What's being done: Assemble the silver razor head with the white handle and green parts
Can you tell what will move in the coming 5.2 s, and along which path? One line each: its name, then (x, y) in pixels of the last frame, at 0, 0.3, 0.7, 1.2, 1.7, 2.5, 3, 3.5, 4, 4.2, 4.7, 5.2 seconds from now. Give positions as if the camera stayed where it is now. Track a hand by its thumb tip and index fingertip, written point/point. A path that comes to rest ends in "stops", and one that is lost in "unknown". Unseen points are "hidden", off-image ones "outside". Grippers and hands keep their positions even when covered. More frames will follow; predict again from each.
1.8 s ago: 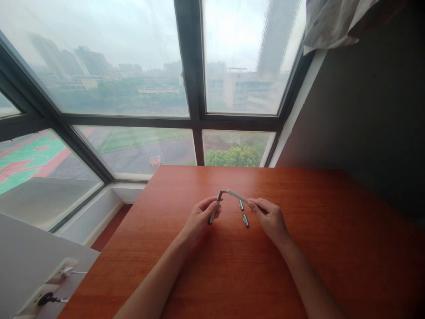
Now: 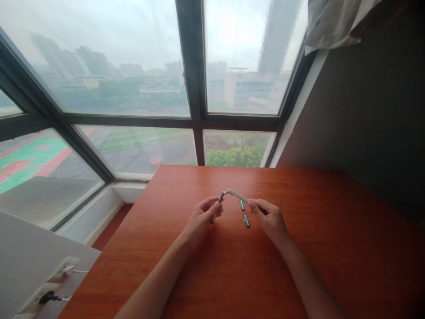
right hand: (251, 204)/(246, 205) (251, 205)/(246, 205) (252, 204)/(247, 204) (251, 205)/(246, 205) (252, 204)/(247, 205) (250, 207)/(245, 207) (250, 207)/(245, 209) (252, 204)/(249, 214) (252, 205)/(249, 215) (253, 207)/(250, 214) (256, 204)/(254, 213) (256, 206)/(251, 206)

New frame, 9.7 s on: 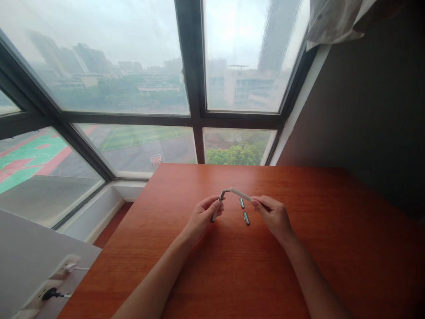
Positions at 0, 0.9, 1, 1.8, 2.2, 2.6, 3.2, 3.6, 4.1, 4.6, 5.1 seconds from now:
right hand: (254, 202)/(250, 202) (251, 204)/(246, 207) (251, 204)/(247, 207) (252, 203)/(248, 203) (251, 205)/(246, 205) (252, 203)/(247, 205) (252, 204)/(247, 211) (251, 203)/(247, 207) stops

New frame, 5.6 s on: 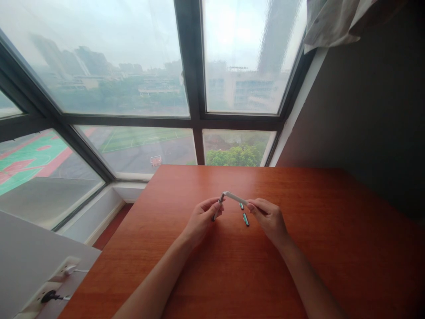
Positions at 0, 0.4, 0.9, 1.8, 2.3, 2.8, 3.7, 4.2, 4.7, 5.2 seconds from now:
left hand: (220, 204)/(224, 199) (220, 204)/(224, 199) (220, 204)/(223, 199) (222, 207)/(222, 201) (221, 207)/(222, 201) (220, 206)/(222, 201) (222, 208)/(224, 202) (221, 208)/(223, 202) (224, 206)/(228, 209) (222, 205)/(227, 207)
right hand: (250, 206)/(245, 206) (249, 206)/(245, 205) (252, 204)/(247, 204) (251, 203)/(249, 215) (253, 205)/(247, 206) (254, 207)/(249, 207) (257, 205)/(252, 208) (257, 203)/(252, 205) stops

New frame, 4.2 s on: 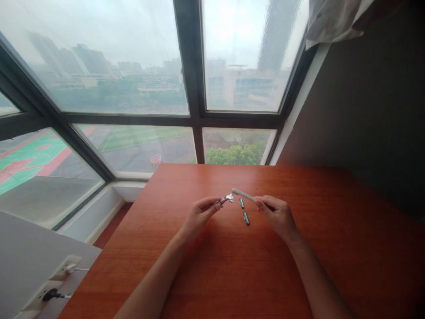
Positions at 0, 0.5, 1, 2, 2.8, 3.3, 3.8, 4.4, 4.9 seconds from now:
silver razor handle: (220, 203) (221, 212) (219, 211) (220, 210) (219, 210) (219, 203) stops
white toothbrush: (254, 199) (252, 199) (251, 200) (251, 200) (251, 200) (249, 201) (250, 200) (247, 202) (274, 195)
left hand: (222, 206)/(223, 200) (224, 205)/(229, 207) (222, 203)/(228, 205) (223, 204)/(227, 205) (222, 204)/(227, 204) (221, 204)/(222, 198) stops
right hand: (258, 202)/(252, 203) (255, 203)/(250, 203) (254, 203)/(250, 203) (255, 203)/(250, 203) (254, 203)/(249, 203) (254, 203)/(251, 211) (253, 203)/(250, 210) (252, 204)/(246, 208) (272, 195)/(270, 195)

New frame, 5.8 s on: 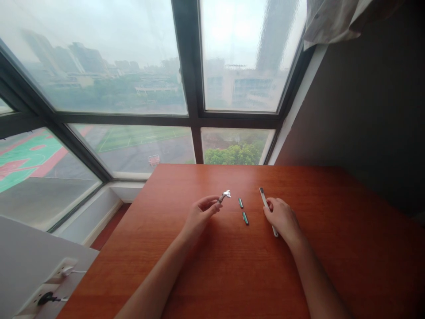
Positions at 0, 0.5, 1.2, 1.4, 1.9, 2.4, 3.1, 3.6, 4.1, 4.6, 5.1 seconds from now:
silver razor handle: (219, 201) (219, 201) (219, 202) (220, 203) (221, 203) (221, 203) (230, 210) stops
green and black razor cartridge: (245, 218) (245, 218) (245, 219) (245, 219) (245, 219) (244, 218) (244, 205) stops
left hand: (221, 205)/(221, 199) (221, 205)/(221, 198) (221, 207)/(222, 199) (222, 206)/(223, 200) (223, 207)/(223, 200) (223, 207)/(223, 200) (232, 215)/(232, 209) stops
right hand: (266, 207)/(266, 207) (266, 206)/(266, 207) (250, 226)/(240, 215) (248, 225)/(240, 215) (248, 226)/(240, 216) (248, 224)/(242, 219) (247, 210)/(243, 199) (246, 213)/(242, 200) (245, 214)/(242, 200) (248, 215)/(243, 199) (248, 215)/(243, 199)

